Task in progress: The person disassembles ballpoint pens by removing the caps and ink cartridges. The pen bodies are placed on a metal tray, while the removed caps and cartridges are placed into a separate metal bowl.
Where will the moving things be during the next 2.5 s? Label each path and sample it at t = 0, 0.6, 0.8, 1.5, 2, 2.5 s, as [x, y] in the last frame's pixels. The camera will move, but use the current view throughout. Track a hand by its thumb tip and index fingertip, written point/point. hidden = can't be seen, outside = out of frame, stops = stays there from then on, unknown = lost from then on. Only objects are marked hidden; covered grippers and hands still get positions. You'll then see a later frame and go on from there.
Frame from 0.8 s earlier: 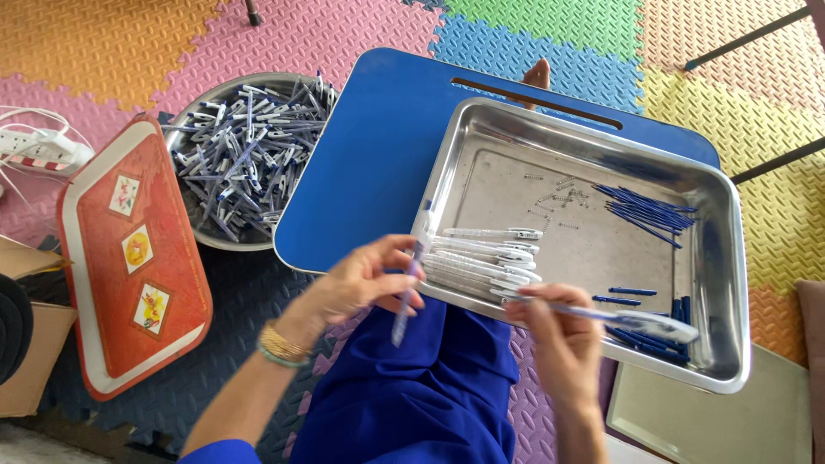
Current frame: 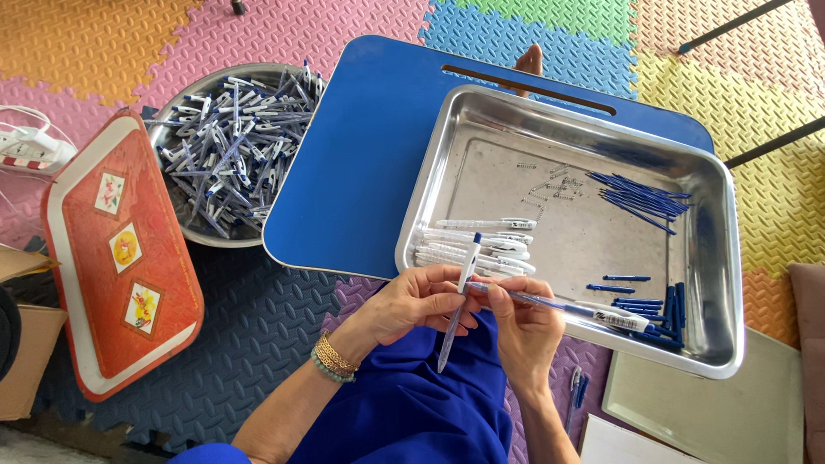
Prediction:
white and clear ballpoint pen: [459, 302] [467, 303] [464, 302] [485, 313] [502, 286] hidden
white and clear ballpoint pen: [567, 308] [546, 361] [544, 370] [744, 246] [650, 242] [698, 178]
blue pen cap piece: hidden hidden hidden [651, 261] [631, 250] [615, 241]
blue ink cartridge: hidden hidden hidden [573, 271] [589, 255] hidden
left hand: [461, 300]/[481, 280] [473, 306]/[488, 279] [471, 305]/[488, 278] [489, 315]/[516, 298] [513, 284]/[535, 272] [545, 175]/[542, 172]
right hand: [495, 288]/[500, 285] [484, 305]/[496, 309] [487, 306]/[487, 312] [699, 240]/[667, 256] [616, 254]/[607, 246] [667, 191]/[662, 193]

